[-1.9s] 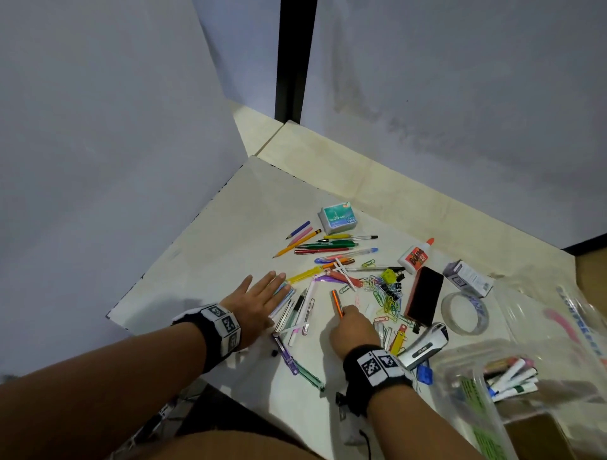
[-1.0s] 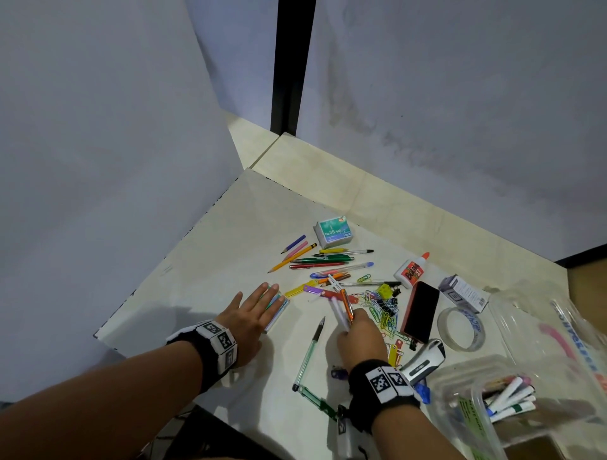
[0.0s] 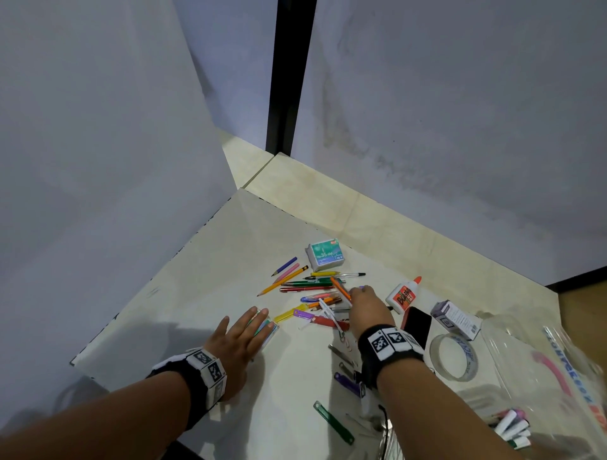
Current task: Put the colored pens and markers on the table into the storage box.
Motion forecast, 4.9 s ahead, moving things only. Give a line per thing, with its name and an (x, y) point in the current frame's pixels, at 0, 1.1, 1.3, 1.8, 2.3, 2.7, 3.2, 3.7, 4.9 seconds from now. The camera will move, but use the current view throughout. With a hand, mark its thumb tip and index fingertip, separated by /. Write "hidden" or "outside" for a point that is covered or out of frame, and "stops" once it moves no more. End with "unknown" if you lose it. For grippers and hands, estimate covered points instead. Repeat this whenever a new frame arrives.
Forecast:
bunch of orange and white markers and pens: (342, 291) (490, 376) (520, 406) (569, 446) (537, 447) (499, 440) (504, 427) (509, 415) (509, 415)
left hand: (229, 401)/(258, 336) (443, 381)/(436, 374) (458, 432)/(470, 434) outside (485, 423)/(489, 414) (451, 421)/(456, 397) (356, 364)/(357, 343) (256, 341)/(271, 305) (259, 342)/(259, 300)
right hand: (360, 312)/(352, 295) (478, 345)/(482, 355) (517, 381)/(524, 392) (556, 421)/(559, 424) (532, 429)/(544, 435) (517, 430)/(534, 437) (502, 362)/(508, 352) (354, 316)/(347, 312) (319, 304)/(323, 286)

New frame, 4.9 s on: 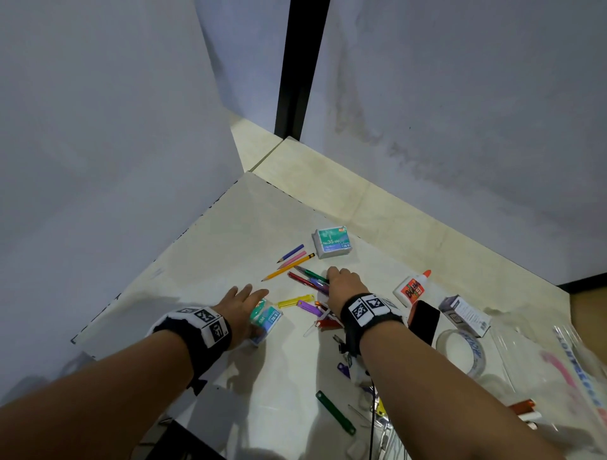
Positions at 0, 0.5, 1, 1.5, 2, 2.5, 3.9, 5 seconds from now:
bunch of green, blue and yellow pens: (315, 278) (327, 280) (493, 316) (532, 397) (566, 427) (533, 445) (530, 449) (530, 449)
bunch of colored pencils: (291, 261) (291, 261) (291, 261) (291, 261) (291, 261) (291, 261) (291, 261) (302, 251)
orange pen: (341, 302) (341, 302) (341, 302) hidden hidden hidden hidden (358, 294)
left hand: (263, 329)/(264, 286) (262, 331)/(264, 287) (261, 330)/(262, 293) (522, 347)/(543, 306) (503, 385)/(556, 351) (366, 322)/(373, 303) (309, 292)/(319, 282) (297, 262)/(291, 244)
right hand: (325, 294)/(329, 275) (343, 297)/(343, 284) (462, 318)/(462, 325) (495, 395)/(498, 403) (528, 401)/(528, 407) (547, 403)/(534, 412) (336, 315)/(335, 299) (354, 295)/(352, 297)

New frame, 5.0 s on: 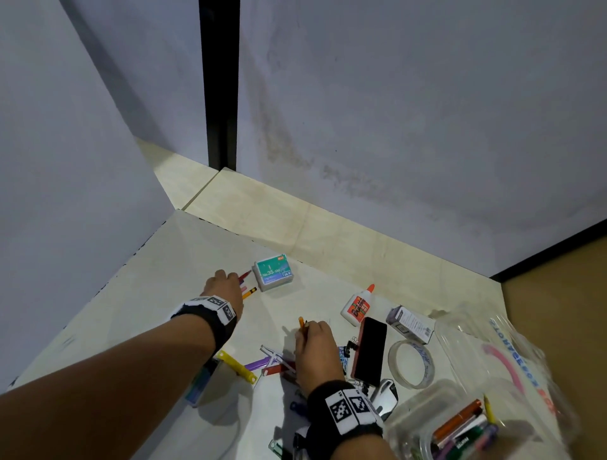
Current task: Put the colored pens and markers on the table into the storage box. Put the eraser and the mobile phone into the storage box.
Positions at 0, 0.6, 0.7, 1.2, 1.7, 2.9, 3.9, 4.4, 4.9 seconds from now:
bunch of colored pencils: (245, 286) (239, 292) (240, 295) (282, 340) (380, 383) (476, 439) (470, 431) stops
orange pen: (303, 325) (393, 382) (397, 387) outside outside outside hidden hidden hidden
left hand: (240, 300)/(232, 281) (228, 306)/(226, 300) (229, 310)/(227, 302) (272, 345)/(269, 340) (385, 408)/(374, 421) (439, 417)/(440, 392) (263, 392)/(272, 374) (192, 383)/(205, 346) (178, 386)/(211, 347)
right hand: (300, 327)/(299, 329) (377, 370)/(366, 379) (381, 373)/(372, 388) outside (426, 416)/(412, 417) (507, 439)/(510, 444) (358, 447)/(355, 422) (325, 404)/(328, 404) (276, 317)/(284, 299)

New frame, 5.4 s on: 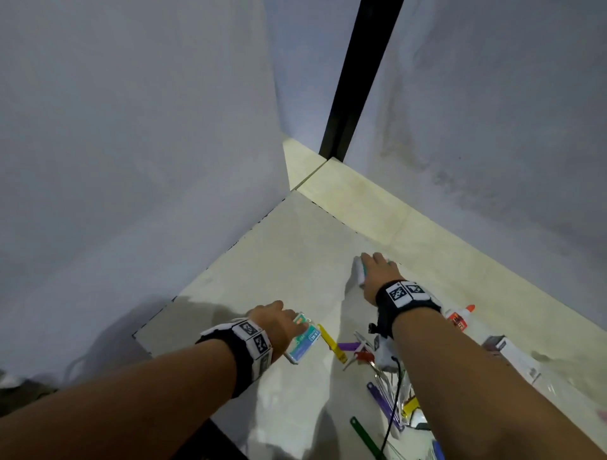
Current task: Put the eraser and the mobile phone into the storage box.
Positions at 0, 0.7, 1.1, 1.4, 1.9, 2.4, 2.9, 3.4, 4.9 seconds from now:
teal and white small box: (361, 271) (396, 315) (477, 370) (573, 435) outside outside outside outside outside
teal and blue small box: (302, 340) (315, 341) (385, 366) (566, 457) outside outside outside outside outside
left hand: (285, 337)/(307, 318) (306, 354)/(306, 314) (373, 376)/(378, 323) (522, 446)/(529, 381) outside outside outside outside/(581, 458) outside
right hand: (366, 287)/(361, 253) (382, 325)/(404, 303) (438, 364)/(477, 343) (547, 405)/(575, 412) outside outside outside outside outside

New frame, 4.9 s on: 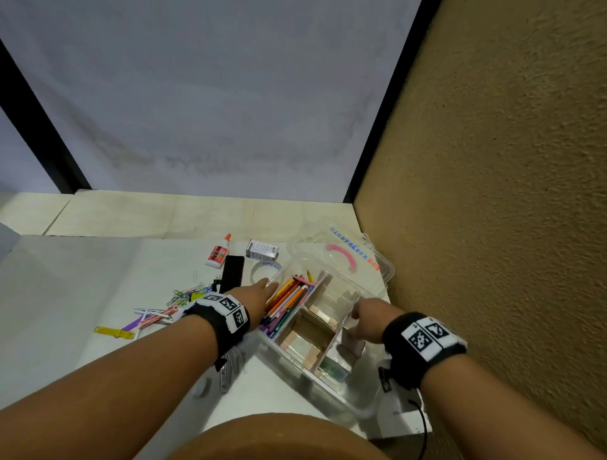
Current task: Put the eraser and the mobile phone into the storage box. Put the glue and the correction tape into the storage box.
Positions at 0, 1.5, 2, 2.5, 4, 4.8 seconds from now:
black and red phone-like block: (232, 273) (212, 274) (255, 284) (381, 303) hidden hidden
white and purple correction tape box: (262, 250) (262, 250) (262, 250) (262, 250) (262, 250) (245, 245)
left hand: (251, 316)/(279, 277) (87, 363)/(114, 343) (189, 343)/(218, 317) (199, 348)/(228, 315) (195, 340)/(206, 333) (154, 329)/(177, 303)
right hand: (347, 330)/(353, 316) (202, 293)/(202, 287) (268, 283)/(268, 268) (399, 303)/(390, 304) (268, 273)/(264, 274) (244, 273)/(258, 248)

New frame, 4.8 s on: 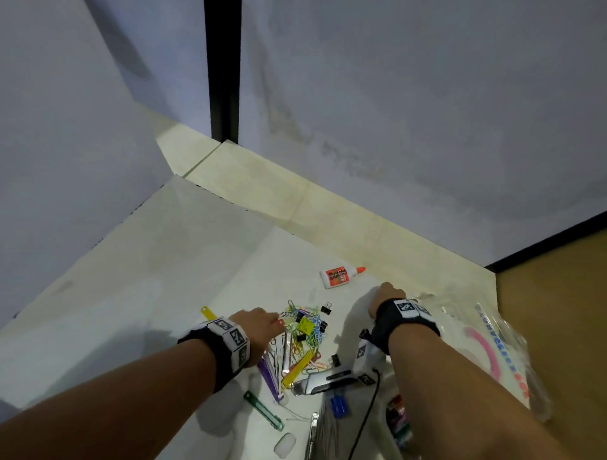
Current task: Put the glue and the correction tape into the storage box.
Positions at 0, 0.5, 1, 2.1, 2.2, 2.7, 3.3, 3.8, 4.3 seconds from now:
white and purple correction tape box: (382, 289) (373, 280) (397, 313) outside outside outside outside outside outside
white glue bottle with orange cap: (340, 276) (340, 276) (360, 271) (454, 378) (479, 404) outside outside outside outside
left hand: (259, 342)/(287, 320) (267, 326)/(276, 322) (349, 280)/(354, 271) (476, 386)/(437, 374) (504, 412)/(460, 406) outside outside outside outside
right hand: (365, 319)/(385, 292) (367, 289)/(376, 285) (387, 327)/(393, 315) outside outside outside outside outside outside

